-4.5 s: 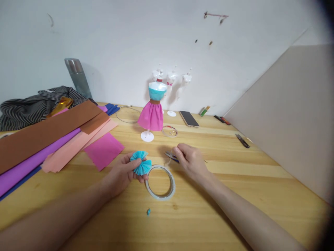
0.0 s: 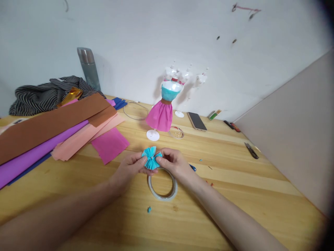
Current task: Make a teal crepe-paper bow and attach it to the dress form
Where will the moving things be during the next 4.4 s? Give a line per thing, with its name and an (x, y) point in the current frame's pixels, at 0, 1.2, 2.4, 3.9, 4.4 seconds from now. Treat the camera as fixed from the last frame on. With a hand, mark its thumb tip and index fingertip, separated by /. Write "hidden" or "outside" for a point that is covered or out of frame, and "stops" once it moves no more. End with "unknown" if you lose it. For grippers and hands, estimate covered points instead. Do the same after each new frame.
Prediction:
teal pleated crepe-paper bow: (151, 158) (171, 113) (170, 103) (167, 105) (166, 104)
left hand: (151, 157)/(155, 163) (168, 116)/(165, 116) (162, 104)/(163, 105) (159, 103)/(154, 108) (164, 97)/(160, 102)
right hand: (154, 158)/(156, 162) (175, 112)/(176, 115) (173, 106)/(177, 109) (174, 107)/(172, 107) (172, 111)/(176, 115)

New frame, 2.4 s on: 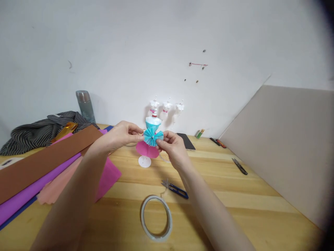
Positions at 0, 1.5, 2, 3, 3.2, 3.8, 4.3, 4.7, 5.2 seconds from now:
left hand: (146, 140)/(148, 138) (145, 136)/(142, 140) (147, 132)/(145, 136) (148, 128)/(148, 134) (145, 126)/(144, 131) (152, 140)/(152, 141) (150, 144)/(149, 142) (149, 142)/(148, 144) (148, 139)/(142, 141)
right hand: (156, 140)/(159, 140) (158, 138)/(157, 137) (156, 142)/(160, 145) (156, 141)/(158, 144) (157, 141)/(157, 143) (156, 143)/(157, 145) (157, 140)/(161, 143) (156, 142)/(161, 146) (156, 147)/(157, 150)

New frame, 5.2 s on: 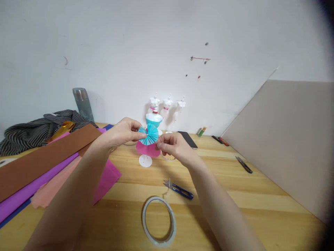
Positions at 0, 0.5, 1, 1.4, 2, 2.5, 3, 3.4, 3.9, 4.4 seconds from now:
teal pleated crepe-paper bow: (149, 135) (149, 136) (148, 135) (153, 138) (158, 146) (159, 151) (147, 150) (150, 153) stops
blue-handled thread snips: (179, 190) (179, 190) (179, 190) (179, 190) (182, 179) (197, 157) (167, 167) stops
left hand: (148, 137)/(143, 139) (148, 138)/(143, 140) (148, 137)/(142, 139) (149, 141)/(149, 143) (153, 148)/(152, 151) (154, 153)/(154, 156) (146, 151)/(140, 152) (148, 153)/(141, 155) (151, 153)/(143, 157) (150, 154)/(146, 157)
right hand: (157, 145)/(158, 149) (157, 145)/(160, 149) (157, 147)/(158, 149) (173, 174)/(173, 172) (188, 181)/(185, 179) (194, 162)/(193, 166) (164, 168)/(158, 171) (164, 166)/(173, 180) (165, 165)/(175, 178) (164, 167)/(169, 179)

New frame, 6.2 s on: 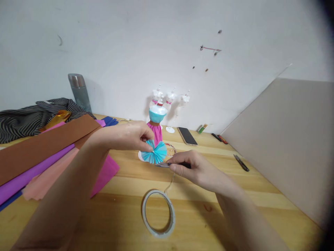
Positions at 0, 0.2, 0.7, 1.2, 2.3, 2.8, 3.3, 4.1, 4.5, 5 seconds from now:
teal pleated crepe-paper bow: (154, 152) (154, 152) (154, 153) (155, 153) (169, 150) (169, 144) (171, 149) (168, 144) (164, 142) (165, 143)
blue-handled thread snips: hidden (173, 166) (172, 166) (181, 157) (193, 142) (193, 141) (194, 142) (187, 142) (182, 144) (182, 145)
left hand: (149, 150)/(145, 153) (149, 150)/(144, 153) (149, 150)/(144, 153) (150, 151)/(145, 154) (171, 156)/(165, 155) (174, 149)/(169, 149) (176, 152)/(169, 152) (173, 147)/(168, 150) (167, 145)/(163, 148) (167, 146)/(161, 149)

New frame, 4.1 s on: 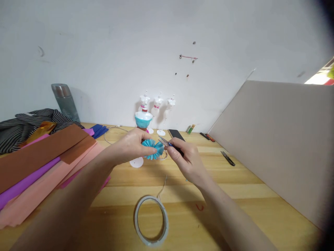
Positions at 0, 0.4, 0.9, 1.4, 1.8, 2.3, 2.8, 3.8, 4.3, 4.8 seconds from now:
left hand: (159, 151)/(155, 155) (154, 150)/(150, 154) (154, 150)/(148, 155) (157, 151)/(149, 156) (154, 151)/(149, 155) (154, 152)/(148, 155) (155, 152)/(146, 155) (158, 154)/(149, 157) (155, 151)/(147, 155) (157, 154)/(148, 158)
right hand: (167, 146)/(170, 156) (163, 149)/(172, 160) (163, 150)/(173, 161) (170, 143)/(168, 143) (166, 149)/(163, 153) (165, 149)/(165, 156) (164, 149)/(166, 158) (171, 144)/(170, 155) (167, 149)/(172, 160) (166, 150)/(169, 160)

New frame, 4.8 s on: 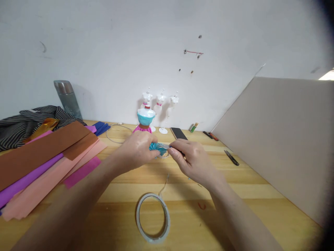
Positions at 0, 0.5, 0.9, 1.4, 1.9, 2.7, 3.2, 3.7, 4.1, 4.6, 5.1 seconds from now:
teal pleated crepe-paper bow: (158, 149) (159, 150) (158, 150) (159, 150) (158, 138) (162, 143) stops
blue-handled thread snips: (170, 147) (170, 148) (170, 148) (173, 144) (170, 150) (181, 138) (177, 139) (178, 139) (177, 138) (177, 138) (180, 135)
left hand: (159, 151)/(151, 156) (160, 153)/(150, 156) (159, 153)/(150, 156) (162, 153)/(155, 156) (165, 140)/(162, 140) (168, 143)/(167, 147) (170, 145)/(168, 151) (170, 144)/(169, 148) (171, 145)/(168, 151) (171, 144)/(170, 148) (168, 145)/(165, 146)
right hand: (169, 147)/(172, 158) (168, 148)/(171, 158) (168, 148)/(172, 159) (173, 144)/(174, 155) (168, 147)/(179, 160) (185, 138)/(174, 148) (179, 139)/(181, 154) (178, 139)/(179, 154) (178, 138)/(182, 154) (180, 139)/(178, 151) (183, 135)/(177, 147)

